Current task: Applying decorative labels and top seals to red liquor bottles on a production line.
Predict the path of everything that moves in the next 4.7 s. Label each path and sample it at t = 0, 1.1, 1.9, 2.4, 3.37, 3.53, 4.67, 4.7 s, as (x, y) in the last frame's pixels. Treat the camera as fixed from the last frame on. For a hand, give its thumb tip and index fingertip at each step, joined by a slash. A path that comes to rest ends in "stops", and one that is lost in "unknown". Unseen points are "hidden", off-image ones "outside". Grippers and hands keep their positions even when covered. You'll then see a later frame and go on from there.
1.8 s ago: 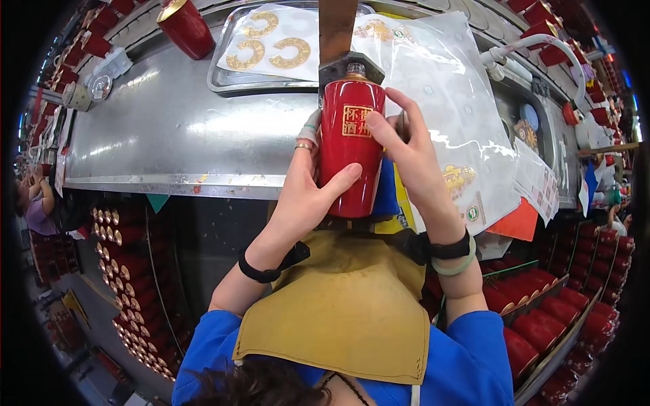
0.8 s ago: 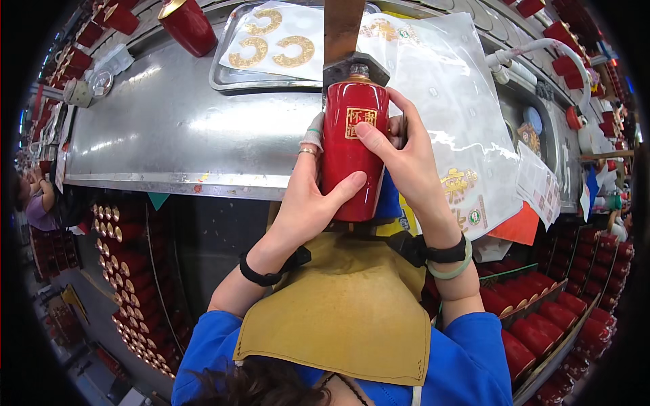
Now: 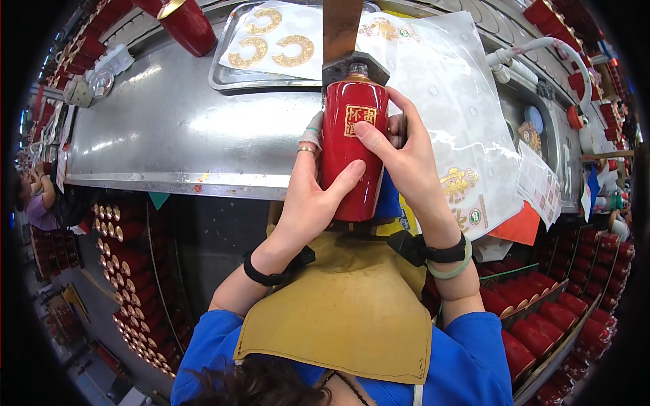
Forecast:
red bottle with gold square label: (355, 146) (354, 144) (354, 144) (354, 144) (385, 235) (447, 291) (561, 381) (562, 380)
small dark green scraper: hidden (347, 223) hidden hidden (477, 182) (515, 308) hidden hidden
left hand: (360, 162)/(328, 114) (284, 133)/(309, 115) (243, 131)/(294, 115) (249, 133)/(303, 114) (365, 265)/(367, 164) (389, 303)/(414, 161) (425, 109)/(424, 68) (423, 108)/(422, 67)

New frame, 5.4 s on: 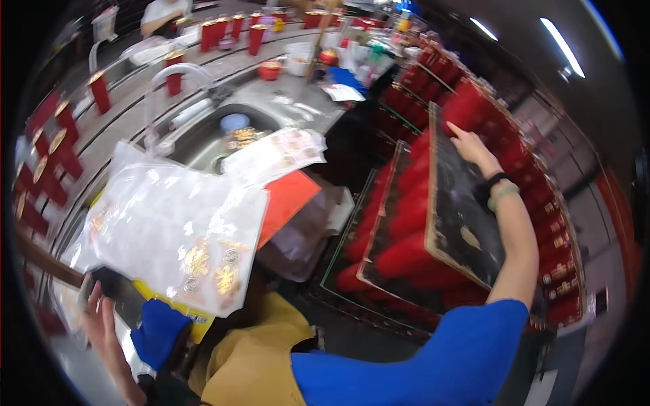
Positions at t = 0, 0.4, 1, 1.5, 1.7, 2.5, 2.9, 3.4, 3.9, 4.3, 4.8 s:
red bottle with gold shoulder: hidden hidden hidden (30, 221) (36, 208) (39, 206) hidden hidden hidden hidden hidden
gold C-shaped decal: (84, 293) (84, 293) (84, 293) (84, 293) (84, 293) (84, 293) (84, 293) (84, 293) (84, 293) (85, 254) (66, 228)
right hand: (452, 140)/(448, 123) (381, 89)/(363, 84) unknown

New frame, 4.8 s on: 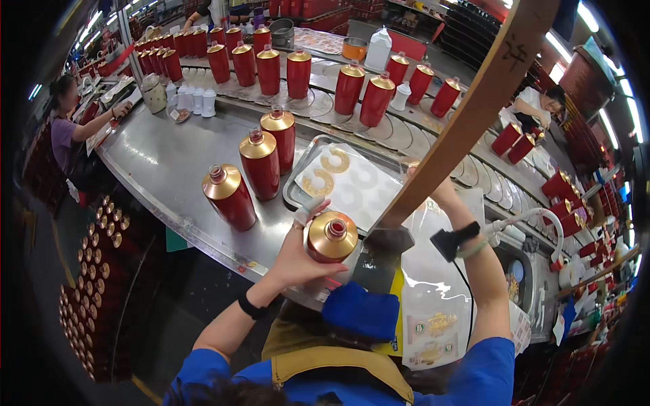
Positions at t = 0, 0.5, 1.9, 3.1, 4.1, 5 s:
red bottle with gold shoulder: (330, 241) (332, 234) (316, 249) (333, 258) stops
gold C-shaped decal: (411, 170) (442, 265) (421, 263) (387, 256) (337, 256) (339, 254)
small dark green scraper: hidden (460, 281) (436, 286) (414, 275) (381, 269) (382, 264)
left hand: (349, 264)/(327, 205) (300, 187)/(338, 197) (293, 217)/(337, 217) (355, 277)/(319, 236) (315, 259)/(297, 232) (318, 257)/(300, 232)
right hand: (410, 167)/(410, 172) (450, 256)/(444, 243) (425, 260)/(431, 239) (390, 256)/(399, 230) (352, 265)/(362, 239) (352, 256)/(357, 240)

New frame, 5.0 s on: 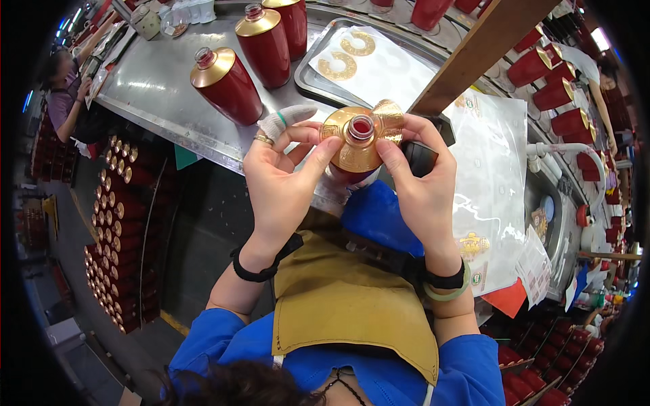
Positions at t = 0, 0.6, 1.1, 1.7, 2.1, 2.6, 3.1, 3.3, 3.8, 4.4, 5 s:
small dark green scraper: (419, 158) (416, 154) (416, 152) (416, 160) (423, 143) (419, 156) (422, 157) (443, 154) (405, 179) (408, 183) (416, 175)
left hand: (334, 144)/(310, 112) (332, 142)/(310, 99) (336, 136)/(325, 113) (381, 160)/(350, 119) (378, 167)/(356, 112) (384, 156)/(356, 109) (375, 161)/(348, 113) (378, 183)/(355, 123) (370, 184)/(349, 127) (369, 187)/(351, 130) (361, 164)/(350, 116)
right hand: (381, 144)/(387, 124) (375, 143)/(387, 119) (375, 145)/(383, 116) (384, 140)/(390, 120) (392, 125)/(395, 108) (386, 137)/(393, 122) (392, 137)/(401, 121) (407, 133)/(423, 114) (361, 170)/(386, 125) (377, 167)/(384, 130) (378, 161)/(385, 127)

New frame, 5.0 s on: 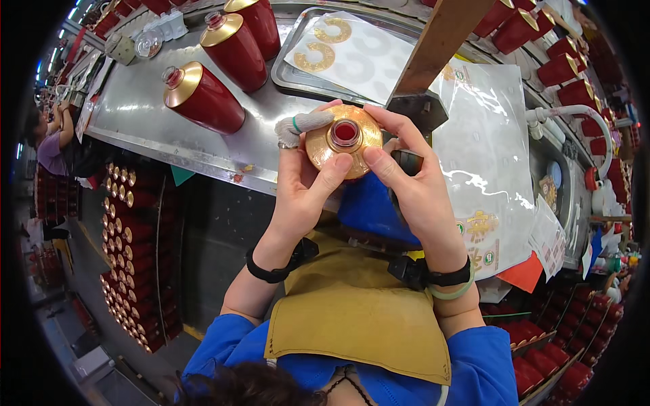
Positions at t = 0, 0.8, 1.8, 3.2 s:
left hand: (344, 158)/(325, 109) (346, 153)/(326, 106) (328, 133)/(337, 105) (379, 162)/(327, 113)
right hand: (363, 152)/(367, 114) (360, 156)/(367, 110) (358, 161)/(359, 114) (373, 178)/(364, 118)

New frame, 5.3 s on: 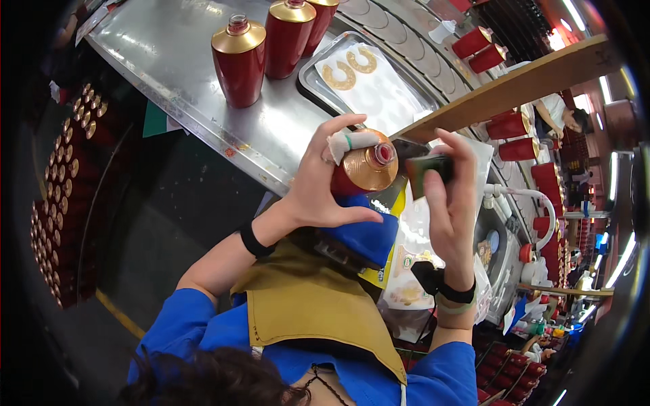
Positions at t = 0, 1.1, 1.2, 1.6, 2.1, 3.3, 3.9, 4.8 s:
small dark green scraper: (428, 174) (364, 228) (365, 219) (372, 179) (297, 255) hidden hidden (380, 184)
left hand: (377, 198)/(370, 135) (371, 191)/(357, 138) (370, 188)/(357, 137) (369, 189)/(356, 141) (381, 193)/(366, 139) (374, 187)/(357, 140) (371, 193)/(363, 140) (369, 205)/(370, 144)
right hand: (419, 171)/(438, 136) (383, 230)/(371, 227) (413, 211)/(406, 202) (397, 201)/(385, 188) (347, 267)/(339, 248) (373, 228)/(359, 211) (391, 222)/(380, 208) (404, 212)/(397, 195)

